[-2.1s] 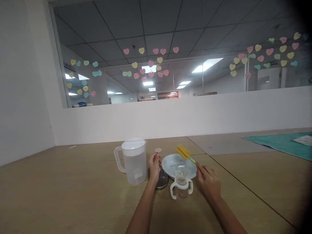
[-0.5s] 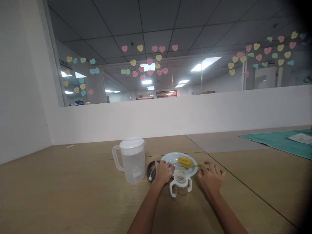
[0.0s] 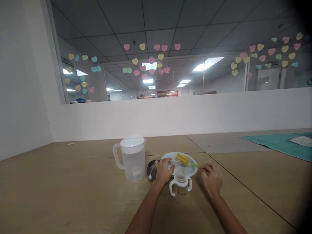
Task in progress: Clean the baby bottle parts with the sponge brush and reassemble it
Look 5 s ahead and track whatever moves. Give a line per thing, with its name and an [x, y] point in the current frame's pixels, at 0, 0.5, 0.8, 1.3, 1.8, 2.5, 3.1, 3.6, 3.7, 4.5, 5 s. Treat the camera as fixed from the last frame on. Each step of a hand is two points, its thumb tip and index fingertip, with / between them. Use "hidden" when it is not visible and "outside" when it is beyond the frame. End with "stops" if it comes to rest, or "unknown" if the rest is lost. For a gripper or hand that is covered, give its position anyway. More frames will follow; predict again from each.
yellow sponge brush with green handle: [188, 162] [186, 166] [184, 164] [180, 163] [184, 164] [186, 159] [186, 156] [181, 166] [182, 164] [184, 162] [185, 161]
clear dome bottle cap: [173, 162] [170, 161] [168, 159] [167, 161] [172, 162] [167, 158] [171, 157] [160, 153] [156, 155] [156, 164] [156, 165]
left hand: [172, 166]/[173, 159] [172, 163]/[171, 155] [171, 160]/[168, 155] [171, 161]/[168, 155] [174, 167]/[174, 158] [168, 161]/[166, 154] [172, 162]/[169, 154] [161, 157]/[158, 150] [157, 156]/[154, 149] [156, 162]/[157, 162] [156, 167]/[156, 159]

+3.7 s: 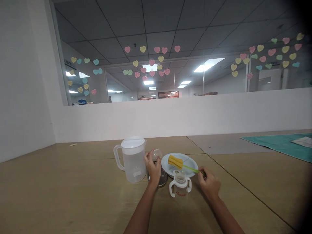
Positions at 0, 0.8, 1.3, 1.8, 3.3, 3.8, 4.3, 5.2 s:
yellow sponge brush with green handle: [182, 165] [184, 163] [186, 161] [186, 158] [184, 165] [183, 163] [184, 161] [185, 159]
clear dome bottle cap: [156, 155] [156, 165] stops
clear silicone nipple: hidden hidden hidden [176, 168] [166, 160] [165, 159] [163, 157] [161, 163]
left hand: [158, 156]/[154, 150] [156, 163]/[157, 163] [157, 168]/[156, 160] [175, 167]/[180, 168] [166, 162]/[168, 156] [165, 161]/[165, 156] [163, 160]/[163, 155] [160, 165]/[165, 166]

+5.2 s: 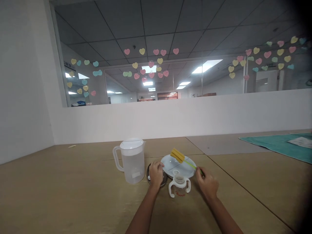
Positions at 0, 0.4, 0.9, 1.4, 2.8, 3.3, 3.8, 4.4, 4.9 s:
yellow sponge brush with green handle: [184, 160] [184, 159] [184, 160] [185, 158] [183, 167] [186, 159] [184, 162] [184, 166] [183, 166]
white screw collar ring: [175, 172] [175, 172] [175, 172] [175, 171] [168, 160] [169, 162] [169, 161] [160, 163] [159, 167]
left hand: [160, 166]/[165, 167] [157, 167]/[161, 170] [158, 168]/[161, 168] [176, 170]/[178, 174] [168, 165]/[169, 161] [168, 167]/[169, 166] [168, 168]/[169, 166] [161, 162]/[160, 159] [159, 165]/[160, 165]

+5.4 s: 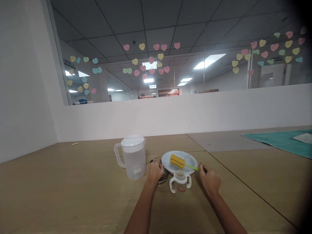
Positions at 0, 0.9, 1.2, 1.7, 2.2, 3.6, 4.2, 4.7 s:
clear baby bottle with white handles: [181, 181] [181, 181] [181, 181] [181, 181] [181, 181] [165, 160] [165, 159] [170, 163]
left hand: [159, 164]/[161, 161] [160, 167]/[160, 159] [160, 167]/[160, 162] [159, 165]/[158, 161] [175, 173]/[176, 171] [168, 162]/[165, 153] [166, 165]/[172, 156] [172, 170]/[181, 163]

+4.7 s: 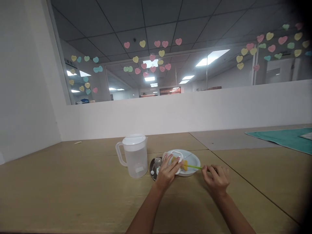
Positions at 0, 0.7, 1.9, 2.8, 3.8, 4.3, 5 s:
yellow sponge brush with green handle: [187, 166] [183, 163] [202, 168] [198, 157] stops
clear baby bottle with white handles: [172, 162] [171, 160] [182, 173] [183, 183] stops
clear silicone nipple: hidden hidden [162, 166] hidden [159, 162] [159, 155] [174, 158]
thin wire straw brush: hidden hidden hidden hidden [198, 153] [204, 152] [204, 153]
left hand: [174, 169]/[183, 163] [173, 167]/[181, 161] [189, 184]/[182, 168] [157, 158]/[158, 155] [159, 161]/[157, 168] [156, 159]/[158, 159] [173, 158]/[175, 156]
right hand: [205, 165]/[206, 169] [200, 165]/[200, 167] [207, 171]/[206, 167] [202, 163]/[201, 163] [195, 154]/[193, 152] [202, 154]/[204, 149] [200, 155]/[199, 154]

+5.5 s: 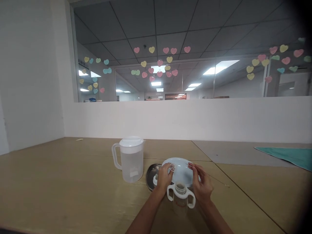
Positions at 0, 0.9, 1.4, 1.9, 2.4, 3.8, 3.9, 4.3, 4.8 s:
clear silicone nipple: [172, 168] [176, 168] stops
thin wire straw brush: [209, 175] [192, 169] [196, 167] [195, 165] [194, 166] [196, 165] [195, 166] hidden hidden
left hand: [173, 167]/[175, 167] [174, 168]/[178, 170] [176, 170]/[178, 168] [177, 168]/[179, 169] stops
right hand: [192, 170]/[193, 165] [186, 166]/[187, 164] [186, 167]/[186, 167] [188, 167]/[188, 166] [187, 168]/[186, 167] [185, 169]/[184, 168] [185, 169]/[183, 168] [182, 170]/[178, 171] [182, 170]/[180, 172]

